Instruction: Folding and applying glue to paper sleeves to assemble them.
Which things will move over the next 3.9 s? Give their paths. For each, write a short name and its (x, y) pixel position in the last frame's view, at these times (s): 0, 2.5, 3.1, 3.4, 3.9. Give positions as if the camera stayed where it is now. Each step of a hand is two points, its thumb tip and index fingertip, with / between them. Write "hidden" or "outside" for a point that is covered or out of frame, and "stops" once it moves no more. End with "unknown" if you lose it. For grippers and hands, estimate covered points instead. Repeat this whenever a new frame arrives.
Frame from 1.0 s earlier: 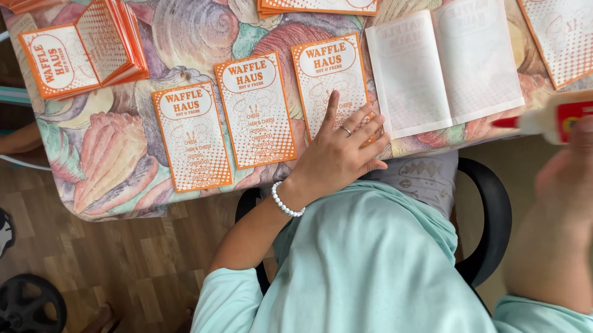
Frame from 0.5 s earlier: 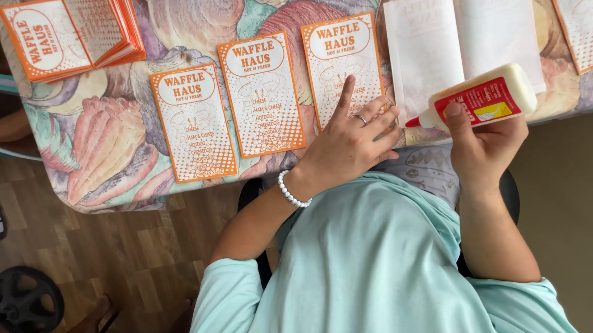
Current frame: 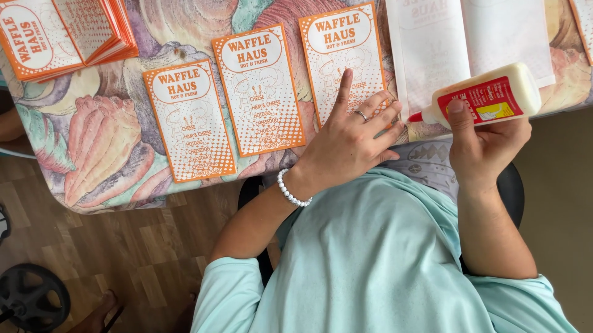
white glue bottle with red nozzle: (483, 100) (571, 85) (464, 78) (460, 71) (454, 43)
right hand: (456, 97)/(461, 107) (527, 79)/(559, 73) (441, 81)/(455, 95) (440, 73)/(457, 85) (439, 45)/(455, 61)

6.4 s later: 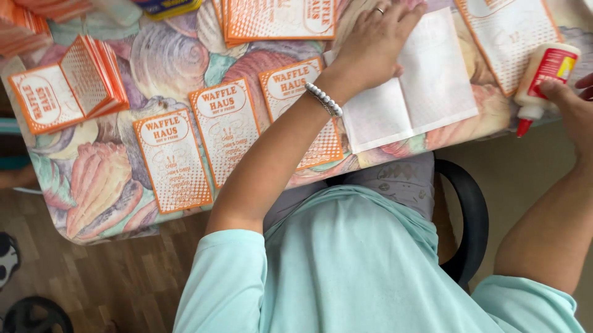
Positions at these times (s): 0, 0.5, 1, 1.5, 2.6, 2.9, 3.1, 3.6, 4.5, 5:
white glue bottle with red nozzle: (548, 76) (507, 88) stops
orange and white Waffle Haus paper sleeve: (400, 81) (458, 170) (360, 185) (404, 167) (381, 171) (368, 172) (362, 168) (353, 175) (383, 170) (375, 178)
left hand: (399, 73)/(423, 7) (400, 127)/(456, 129) (297, 193)/(320, 150) (376, 168)/(372, 160) (368, 176)/(370, 173) (341, 164)/(343, 162) (326, 161)/(324, 156) (368, 181)/(364, 148) (359, 163)/(361, 156) (368, 170)/(363, 151)
right hand: (547, 81)/(575, 89) (586, 85)/(559, 69) (418, 160)/(410, 112) (421, 166)/(463, 108) (399, 168)/(393, 164) (446, 134)/(444, 138) (411, 183)/(430, 112) (371, 164)/(419, 110) (390, 174)/(394, 144) (379, 158)/(386, 157)

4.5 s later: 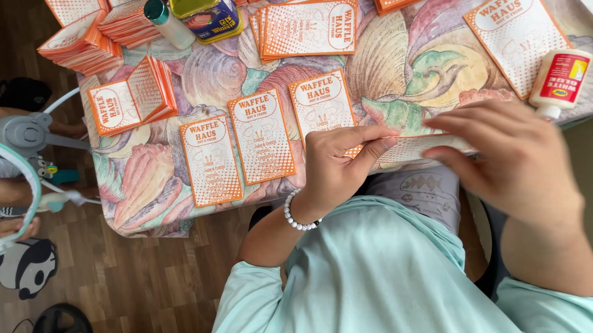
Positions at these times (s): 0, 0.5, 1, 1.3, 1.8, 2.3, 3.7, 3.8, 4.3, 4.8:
orange and white Waffle Haus paper sleeve: (415, 150) (406, 160) (416, 160) (425, 138) (419, 129) (417, 129) (425, 132) stops
left hand: (391, 139)/(393, 133) (399, 148)/(396, 129) (385, 142)/(384, 141) (380, 120)/(371, 118) (394, 171)/(385, 124) (396, 175)/(384, 121) stops
right hand: (423, 153)/(429, 123) (412, 138)/(419, 138) (443, 140)/(453, 140) (442, 109)/(442, 107) (403, 134)/(399, 119) (404, 123)/(398, 115) (465, 110)/(452, 103) (446, 114)/(437, 114) (464, 114)/(449, 105) (480, 112)/(468, 108)

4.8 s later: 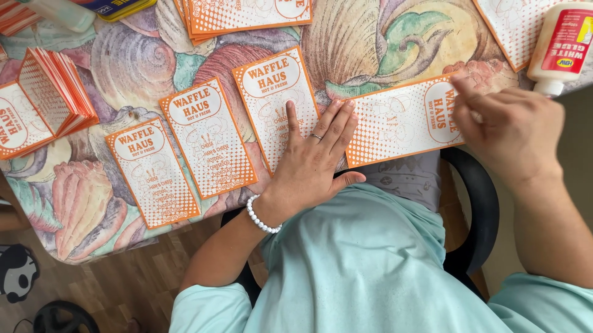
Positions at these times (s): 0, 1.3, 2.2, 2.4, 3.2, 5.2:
orange and white Waffle Haus paper sleeve: (404, 120) (421, 167) (443, 224) (444, 224) (435, 219) hidden
left hand: (369, 180)/(356, 113) (416, 191)/(397, 137) (434, 195)/(430, 191) (433, 195)/(428, 191) (435, 185)/(425, 187) (312, 158)/(312, 154)
right hand: (467, 90)/(453, 86) (455, 157)/(473, 162) (481, 175)/(570, 133) (481, 174)/(568, 133) (504, 149)/(581, 79) unknown

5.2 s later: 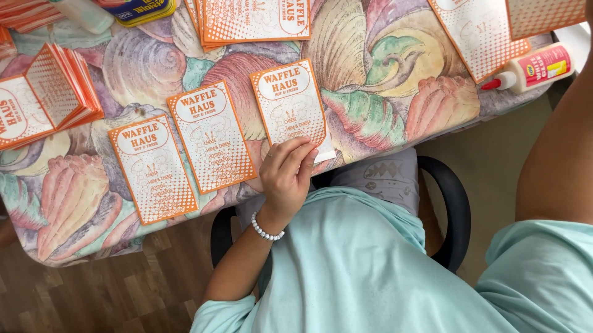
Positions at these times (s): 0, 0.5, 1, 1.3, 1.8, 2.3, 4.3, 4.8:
white glue bottle with red nozzle: (538, 69) (538, 69) (538, 69) (547, 91) (399, 177) (410, 165) hidden (276, 175)
orange and white Waffle Haus paper sleeve: (292, 111) (298, 113) (316, 99) (342, 94) (353, 111) (370, 102) (382, 88) (382, 88)
left hand: (315, 149)/(315, 146) (315, 147)/(314, 142) (335, 142)/(336, 133) (369, 143)/(365, 139) (380, 126)/(373, 132) (353, 176)/(344, 138) (330, 170)/(343, 153) (328, 171)/(337, 152)

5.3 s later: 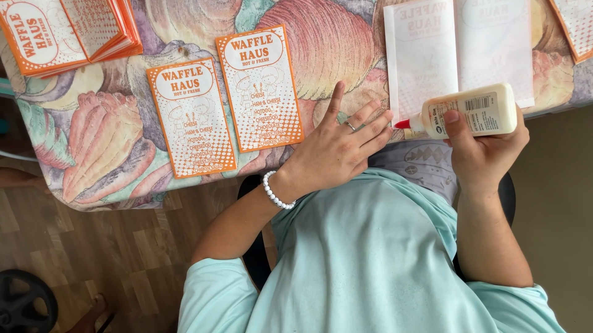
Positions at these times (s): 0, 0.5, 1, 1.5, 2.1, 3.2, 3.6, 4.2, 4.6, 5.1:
white glue bottle with red nozzle: (467, 112) (465, 114) (477, 113) (504, 114) (549, 111) (591, 109) outside (463, 95) (464, 81) (468, 62)
right hand: (452, 108)/(475, 122) (450, 110)/(469, 125) (462, 109)/(483, 128) (490, 109)/(509, 124) (533, 102)/(556, 111) outside outside (438, 90)/(462, 100) (440, 77)/(468, 85) (446, 60)/(489, 59)

